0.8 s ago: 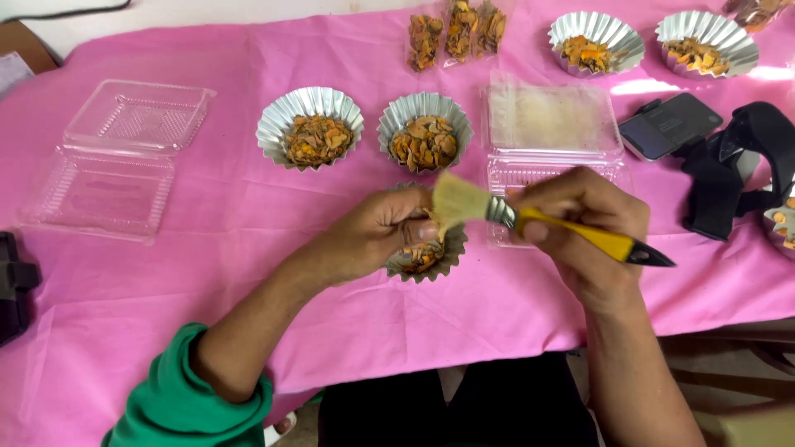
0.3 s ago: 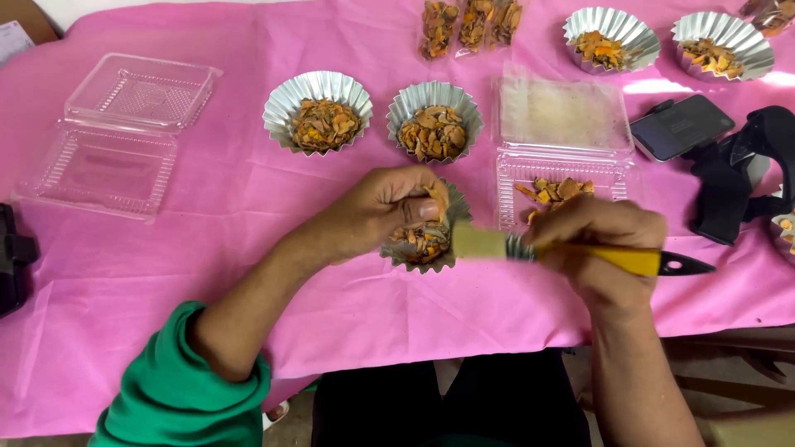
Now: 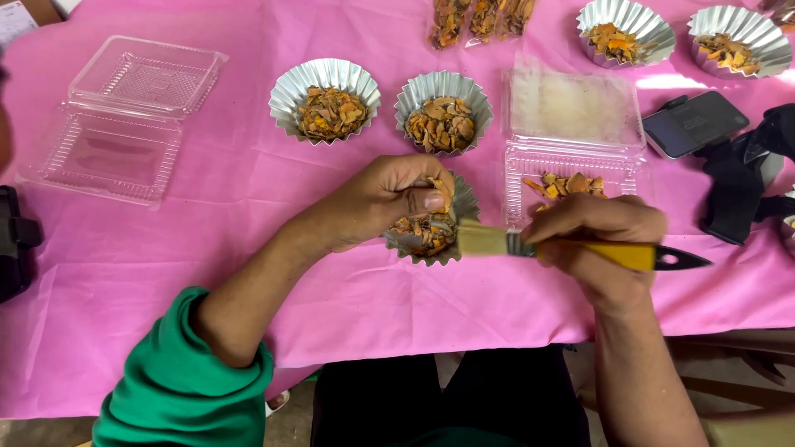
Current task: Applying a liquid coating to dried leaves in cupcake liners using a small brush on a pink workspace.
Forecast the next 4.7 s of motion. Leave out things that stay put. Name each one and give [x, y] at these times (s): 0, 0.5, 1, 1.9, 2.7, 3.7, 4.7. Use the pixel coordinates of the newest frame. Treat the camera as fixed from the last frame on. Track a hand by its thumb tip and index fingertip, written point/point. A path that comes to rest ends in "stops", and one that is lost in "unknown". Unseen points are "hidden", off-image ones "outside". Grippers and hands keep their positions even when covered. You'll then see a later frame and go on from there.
yellow-handled paintbrush: [584, 251] [553, 233] [579, 248] [596, 262] [507, 210] [514, 196] [491, 184]
dried orange-brown leaf piece: [442, 194] [436, 189] [443, 202] [445, 197] [464, 207] [473, 210] hidden
left hand: [443, 200]/[443, 206] [445, 202]/[438, 210] [451, 213]/[456, 216] [447, 207]/[454, 211] [463, 198]/[467, 222] [466, 216]/[463, 222] [405, 226]/[410, 227]
right hand: [545, 245]/[532, 230] [522, 233]/[519, 227] [538, 246]/[529, 237] [553, 257]/[541, 252] [458, 218]/[460, 227] [479, 204]/[483, 197] [512, 239]/[454, 201]

